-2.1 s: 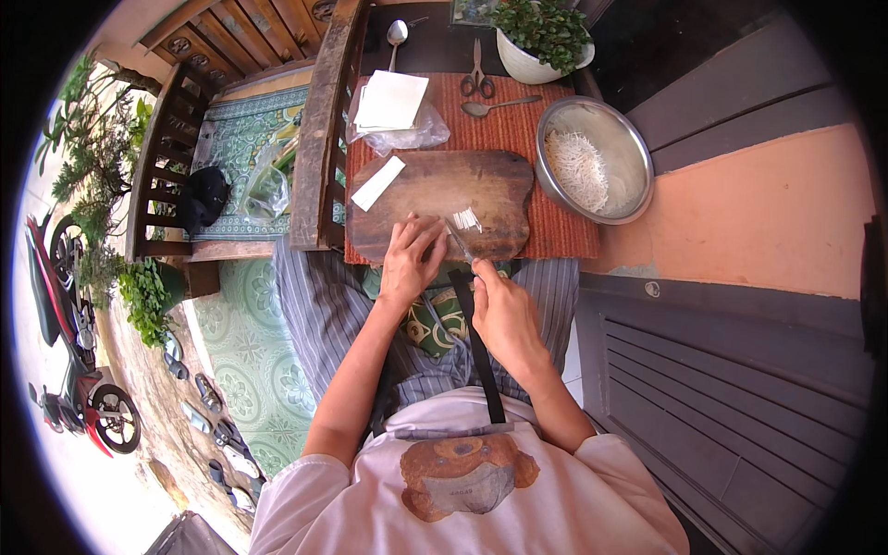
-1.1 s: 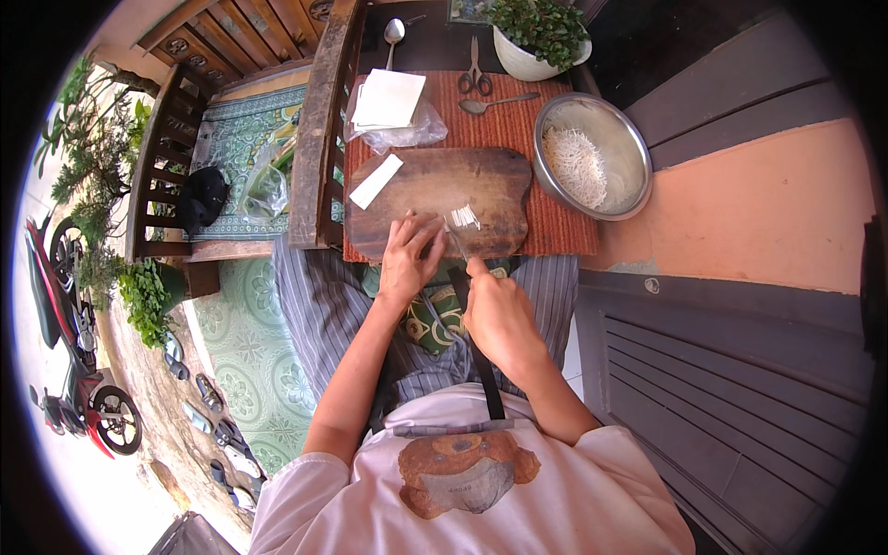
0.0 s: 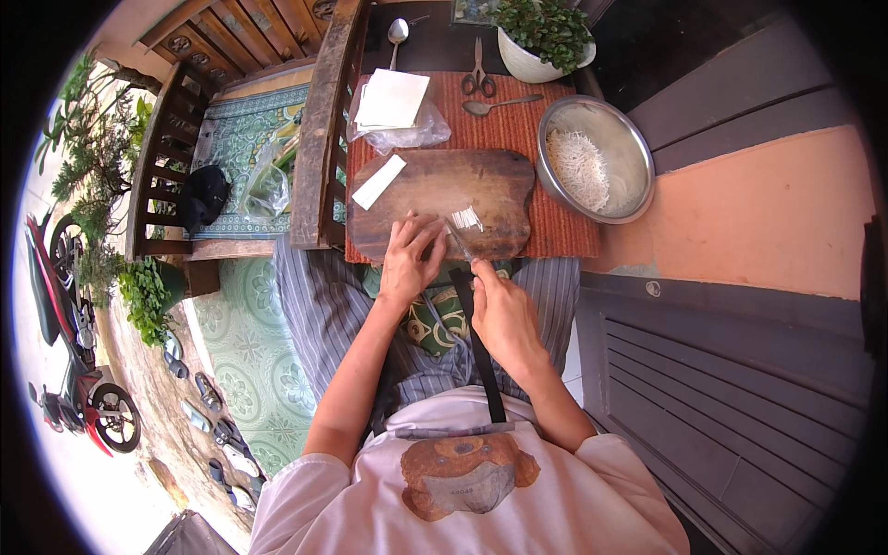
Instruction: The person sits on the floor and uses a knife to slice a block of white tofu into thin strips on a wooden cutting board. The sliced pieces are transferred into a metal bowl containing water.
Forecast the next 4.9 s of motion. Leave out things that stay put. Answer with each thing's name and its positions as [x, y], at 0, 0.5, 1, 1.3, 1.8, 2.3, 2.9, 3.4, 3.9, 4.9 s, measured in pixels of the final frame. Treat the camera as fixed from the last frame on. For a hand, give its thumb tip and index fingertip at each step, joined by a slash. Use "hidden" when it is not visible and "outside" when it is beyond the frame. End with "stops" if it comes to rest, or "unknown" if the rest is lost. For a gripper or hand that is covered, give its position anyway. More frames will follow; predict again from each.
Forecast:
right hand: [479, 283]/[477, 266] [471, 284]/[470, 267] [474, 289]/[473, 269] [478, 300]/[477, 282] [481, 287]/[480, 264] [474, 284]/[473, 265] [472, 291]/[471, 270] [480, 300]/[480, 287] [479, 284]/[478, 263] [469, 282]/[466, 263]

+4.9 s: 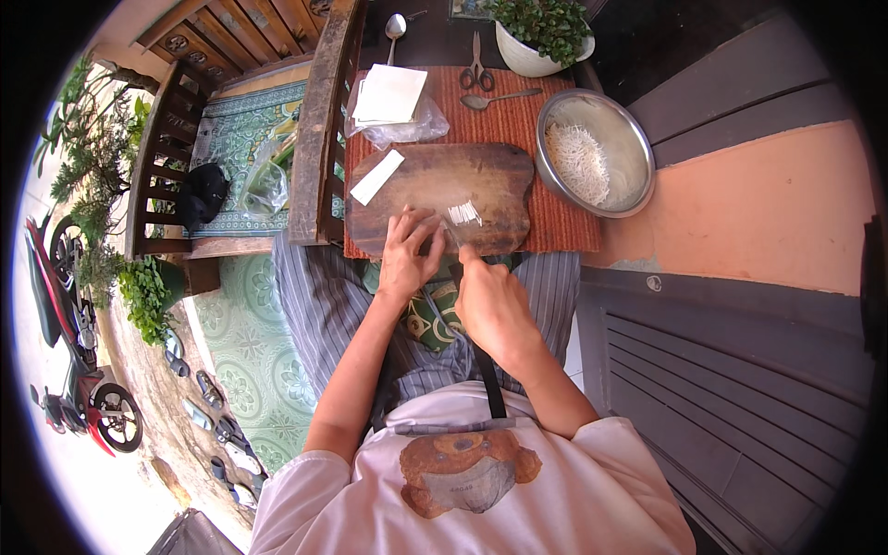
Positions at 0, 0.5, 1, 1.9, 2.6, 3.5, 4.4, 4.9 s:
small steel knife: [461, 246] [465, 261] [471, 253] [461, 249] [465, 261] [493, 247] [494, 188] [498, 188]
bunch of thin white tofu slices: [463, 212] [463, 212] [463, 212] [463, 212] [463, 212] [463, 212] [478, 209] [484, 200]
left hand: [437, 232]/[439, 218] [437, 233]/[439, 220] [436, 232]/[439, 219] [436, 236]/[437, 222] [437, 233]/[438, 220] [462, 239]/[454, 206] [467, 216]/[465, 210] [466, 200]/[472, 195]
right hand: [469, 277]/[466, 258] [475, 296]/[474, 277] [480, 280]/[479, 264] [467, 285]/[464, 263] [474, 294]/[474, 280] [498, 281]/[502, 259] [498, 218]/[502, 196] [485, 208]/[489, 198]

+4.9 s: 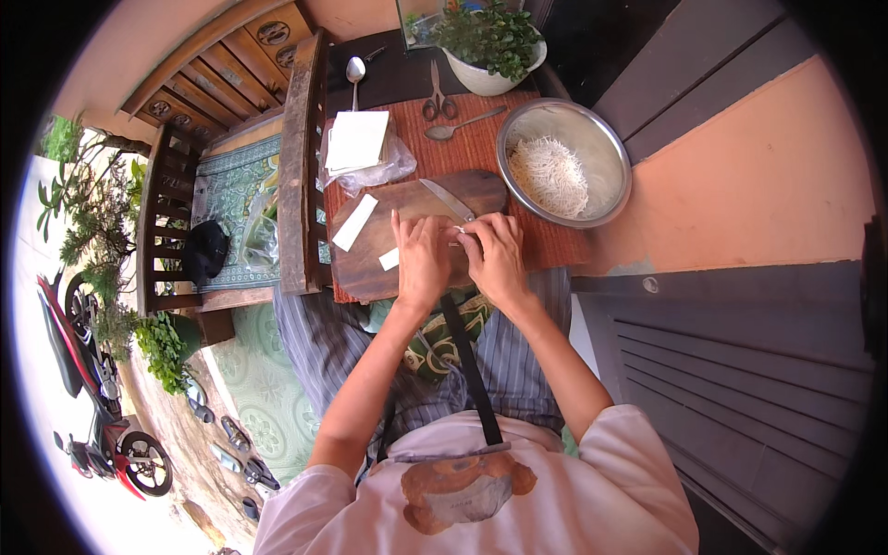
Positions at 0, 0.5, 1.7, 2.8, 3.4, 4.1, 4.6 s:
small steel knife: [463, 211] [463, 211] [463, 211] [463, 211] [468, 214] [462, 280] [462, 277]
short flat white tofu strip: [393, 258] [393, 258] hidden [398, 257] [407, 251] [417, 249] [420, 249]
bunch of thin white tofu slices: [458, 230] [561, 154] hidden hidden hidden hidden hidden
left hand: [445, 232]/[449, 225] [530, 156]/[544, 146] [427, 237]/[427, 230] [394, 271]/[384, 252] [407, 260]/[401, 245] [419, 268]/[419, 246] [423, 270]/[424, 242]
right hand: [463, 237]/[466, 226] [572, 168]/[572, 164] [456, 245]/[449, 223] [570, 177]/[573, 168] [490, 252]/[484, 213] [477, 302]/[485, 301] [469, 293]/[482, 298]

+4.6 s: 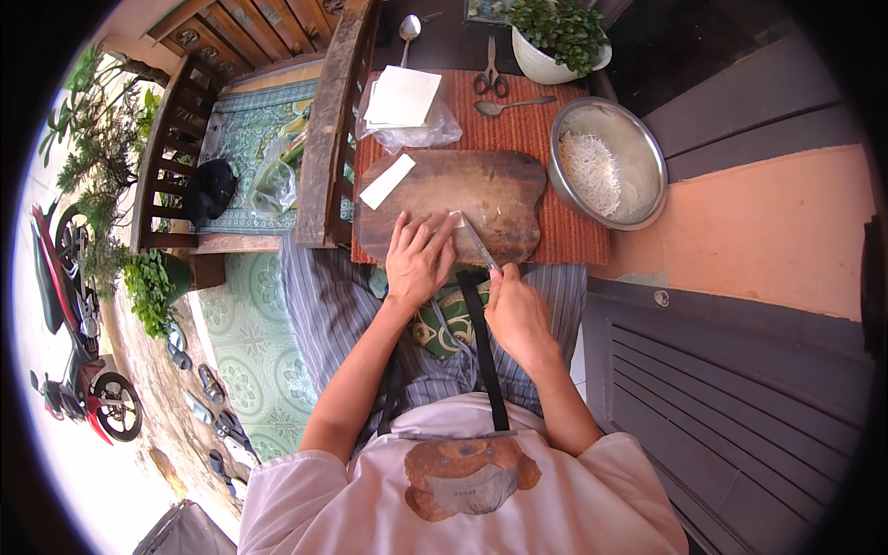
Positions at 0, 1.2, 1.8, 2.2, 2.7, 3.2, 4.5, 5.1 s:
small steel knife: [488, 257] [483, 253] [479, 252] [482, 263] [487, 262] [487, 251] [475, 237] [479, 255]
right hand: [493, 273]/[502, 281] [480, 279]/[486, 281] [479, 285]/[481, 287] [483, 281]/[489, 294] [491, 279]/[497, 287] [494, 276]/[499, 254] [485, 264]/[484, 259] [487, 285]/[488, 280]

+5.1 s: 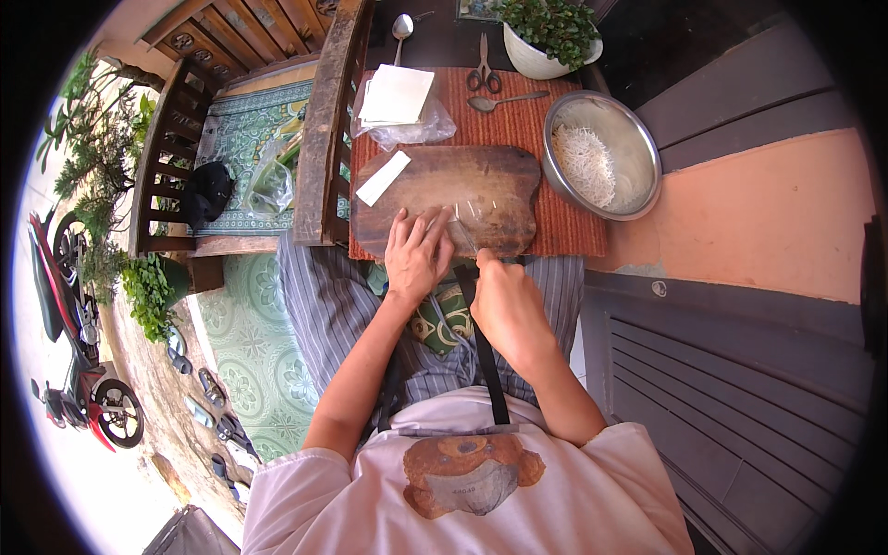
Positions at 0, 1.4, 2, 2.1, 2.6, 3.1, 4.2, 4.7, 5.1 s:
right hand: [484, 278]/[486, 273] [475, 269]/[477, 259] [472, 278]/[474, 257] [474, 278]/[475, 263] [482, 285]/[482, 276] [482, 268]/[483, 259] [474, 268]/[475, 259] [478, 281]/[480, 273] [485, 277]/[485, 267]

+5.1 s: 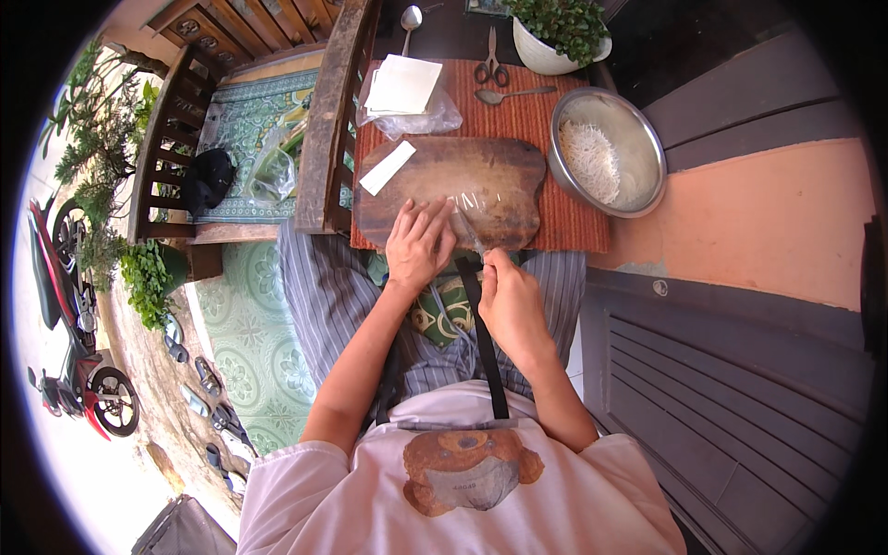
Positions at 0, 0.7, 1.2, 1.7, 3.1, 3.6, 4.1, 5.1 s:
right hand: [488, 269]/[487, 260] [481, 261]/[481, 252] [475, 271]/[478, 245] [480, 277]/[483, 264] [477, 256]/[477, 251] [479, 271]/[480, 259] [483, 275]/[484, 268] [478, 258]/[478, 253]

